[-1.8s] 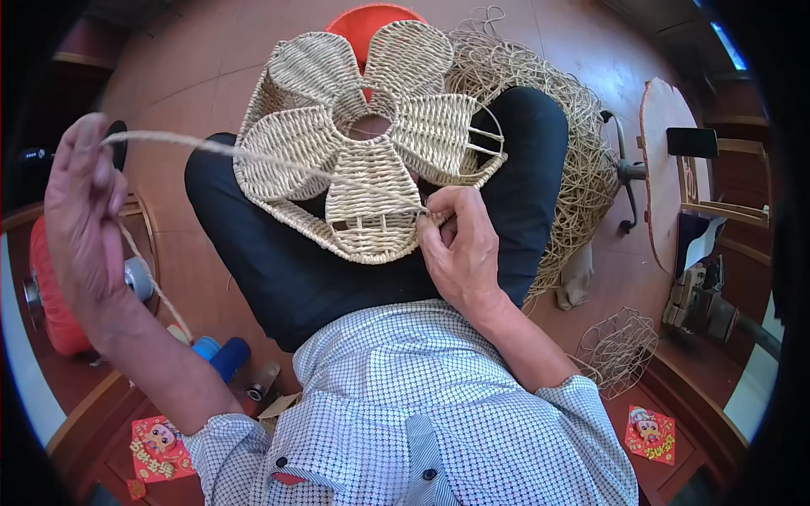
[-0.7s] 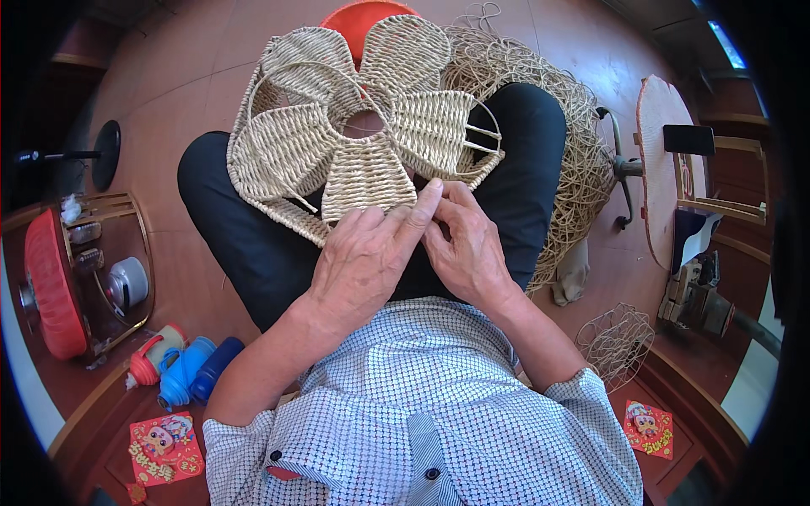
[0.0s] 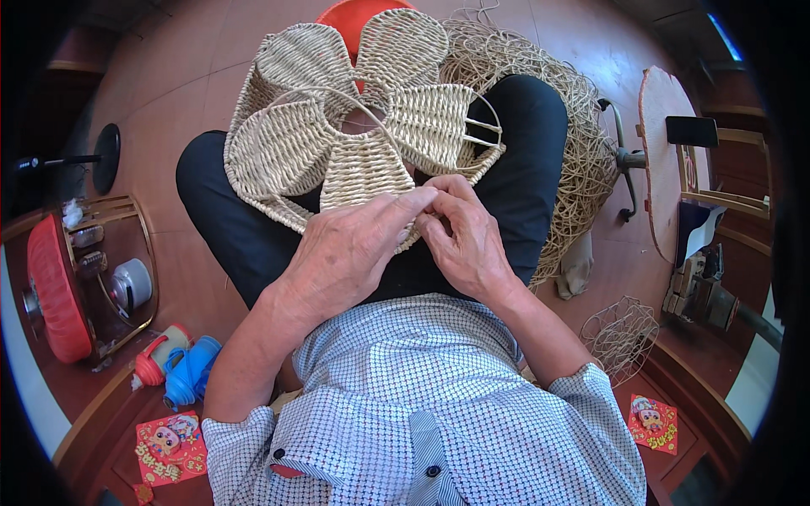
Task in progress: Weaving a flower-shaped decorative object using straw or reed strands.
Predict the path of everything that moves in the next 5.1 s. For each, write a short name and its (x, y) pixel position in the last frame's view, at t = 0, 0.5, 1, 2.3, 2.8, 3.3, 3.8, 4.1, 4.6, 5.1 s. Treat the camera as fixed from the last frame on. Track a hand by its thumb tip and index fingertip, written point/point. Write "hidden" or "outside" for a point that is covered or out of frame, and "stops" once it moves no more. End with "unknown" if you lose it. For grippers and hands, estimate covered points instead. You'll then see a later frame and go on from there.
straw weaving strand: (323, 89) (340, 120) (326, 235) (370, 205) (415, 211) (394, 214) (369, 218) (333, 225) (342, 185) (233, 254)
left hand: (400, 235)/(425, 189) (398, 243)/(390, 235) (269, 246)/(268, 265) (349, 206)/(346, 218) (295, 203)/(296, 193) (324, 220)/(329, 181) (323, 217)/(330, 178) (323, 212)/(331, 177) (330, 227)/(338, 224) (127, 261)/(132, 260)
right hand: (427, 215)/(425, 215) (429, 215)/(426, 216) (423, 220)/(421, 201) (379, 226)/(376, 197) (445, 216)/(449, 205) (421, 223)/(428, 218) (393, 221)/(392, 206) (345, 227)/(349, 216) (341, 154)/(356, 158) (414, 179)/(419, 176)

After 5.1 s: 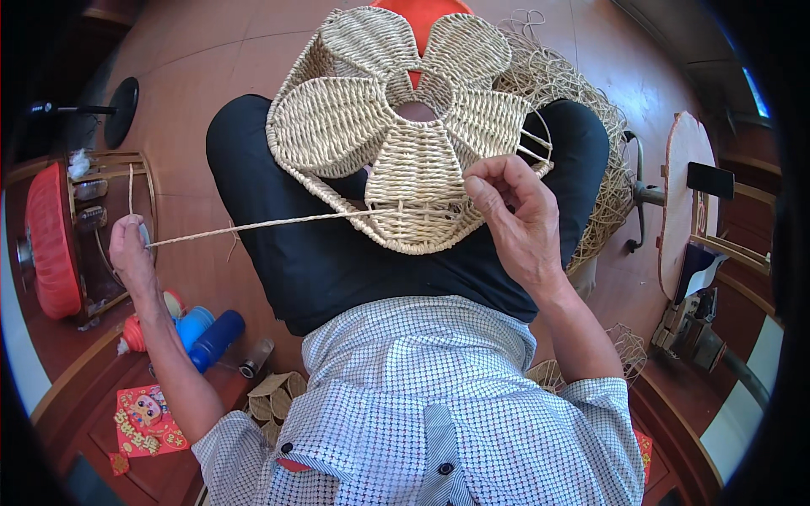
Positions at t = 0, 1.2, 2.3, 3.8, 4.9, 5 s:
straw weaving strand: (247, 226) (288, 184) (272, 174) (256, 175) (314, 255) (423, 249)
left hand: (133, 218)/(138, 218) (338, 231)/(345, 173) (367, 192)/(363, 175) (341, 193)/(351, 159) (410, 269)/(416, 235) (403, 256)/(407, 238)
right hand: (469, 181)/(472, 178) (374, 213)/(396, 222) (403, 245)/(407, 228) (391, 235)/(386, 217) (431, 254)/(431, 245) (444, 237)/(447, 230)

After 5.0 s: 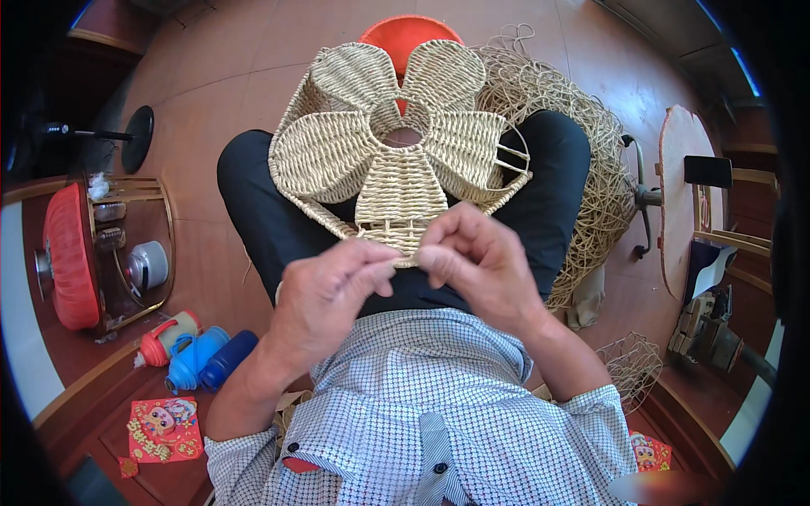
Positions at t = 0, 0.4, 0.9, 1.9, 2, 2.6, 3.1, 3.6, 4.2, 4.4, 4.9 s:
straw weaving strand: (405, 262) (361, 228) (378, 226) (437, 225) (438, 225) (517, 222) (526, 239) (542, 196) (491, 107) (512, 97) (525, 125)
left hand: (387, 268)/(392, 253) (332, 232)/(333, 224) (354, 234)/(349, 233) (427, 222)/(428, 208) (429, 220)/(431, 207) (367, 179)/(370, 177) (405, 231)/(403, 225) (445, 233)/(425, 236) (447, 230)/(430, 236) (446, 231)/(431, 235) (417, 240)/(416, 224)
right hand: (422, 250)/(426, 243) (461, 226)/(460, 198) (447, 235)/(433, 187) (450, 230)/(441, 182) (452, 229)/(444, 178) (573, 175)/(563, 211) (579, 202)/(576, 235) (594, 163)/(569, 165) (469, 237)/(462, 194) (468, 236)/(463, 189) (469, 241)/(454, 199)

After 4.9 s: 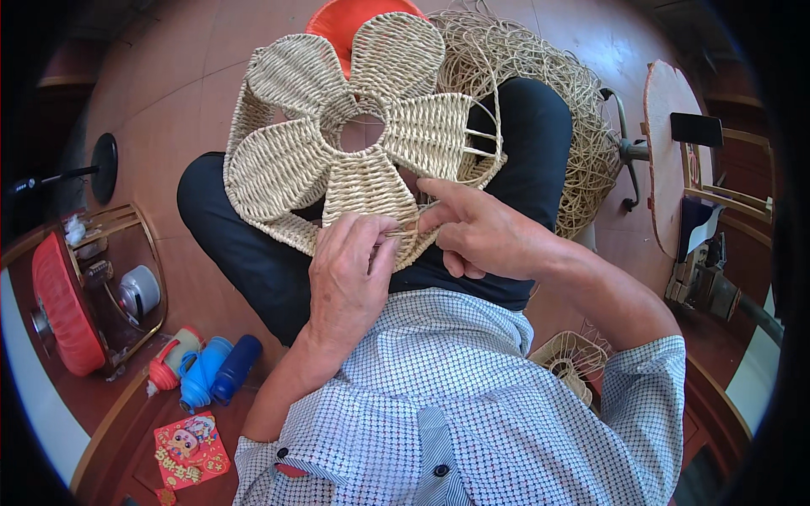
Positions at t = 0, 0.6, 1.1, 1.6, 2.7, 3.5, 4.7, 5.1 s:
straw weaving strand: (495, 101) (500, 100) (500, 106) (416, 243) (372, 162) (310, 159) (406, 226) (416, 229)
left hand: (391, 242)/(387, 226) (390, 239)/(393, 220) (402, 242)/(407, 227) (402, 250)/(406, 232) (295, 151)/(345, 149) (219, 180)/(267, 165) (380, 247)/(390, 228) (392, 260)/(404, 226)
right hand: (445, 239)/(425, 188) (421, 231)/(406, 193) (423, 238)/(415, 177) (415, 237)/(421, 224) (433, 228)/(437, 221) (430, 226)/(435, 221) (428, 225)/(420, 187) (429, 225)/(420, 189)

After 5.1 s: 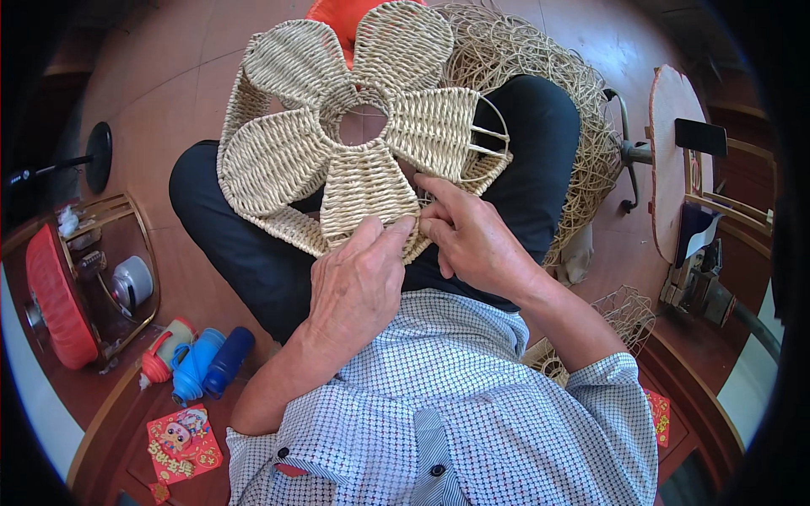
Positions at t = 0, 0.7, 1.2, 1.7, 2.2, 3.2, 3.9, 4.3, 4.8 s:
flower-shaped woven basket: (356, 149) (358, 147) (356, 150) (351, 147) (330, 164) (354, 144) (358, 142) stops
straw weaving strand: (415, 225) (404, 222) (411, 219) (362, 241) (237, 335) (412, 216) (421, 211) (392, 218) (397, 216)
left hand: (391, 257)/(404, 222) (392, 246)/(391, 228) (409, 234)/(400, 237) (315, 271)/(301, 281) (195, 350)/(206, 335) (310, 225)/(309, 203) (316, 228)/(316, 196) (327, 232)/(322, 187) (335, 197)/(350, 203)
right hand: (429, 221)/(420, 184) (418, 225)/(401, 197) (419, 226)/(408, 183) (436, 230)/(445, 172) (269, 357)/(235, 311) (452, 205)/(460, 200) (463, 202)/(472, 200) (425, 211)/(436, 202) (424, 213)/(434, 207)

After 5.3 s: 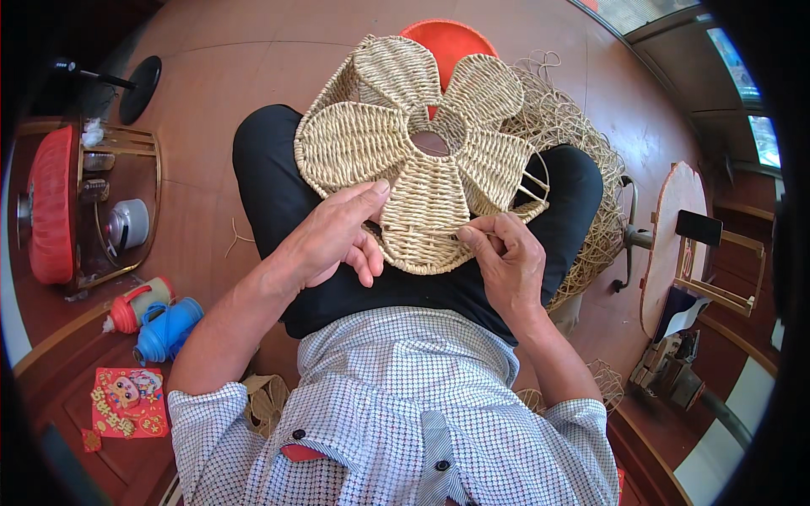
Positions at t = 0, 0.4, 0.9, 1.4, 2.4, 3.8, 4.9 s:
straw weaving strand: (437, 231) (514, 242) (405, 221) (316, 225) (315, 182) (386, 234) (395, 218)
left hand: (383, 182)/(395, 196) (384, 175)/(400, 193) (400, 233)/(404, 226) (277, 178)/(302, 184) (347, 244)/(358, 185) (384, 216)/(394, 202) (378, 226)/(392, 218)
right hand: (466, 233)/(475, 231) (412, 240)/(415, 223) (418, 202)/(416, 202) (435, 217)/(439, 210) (384, 228)/(397, 229) (400, 253)/(408, 238) (421, 214)/(419, 206)

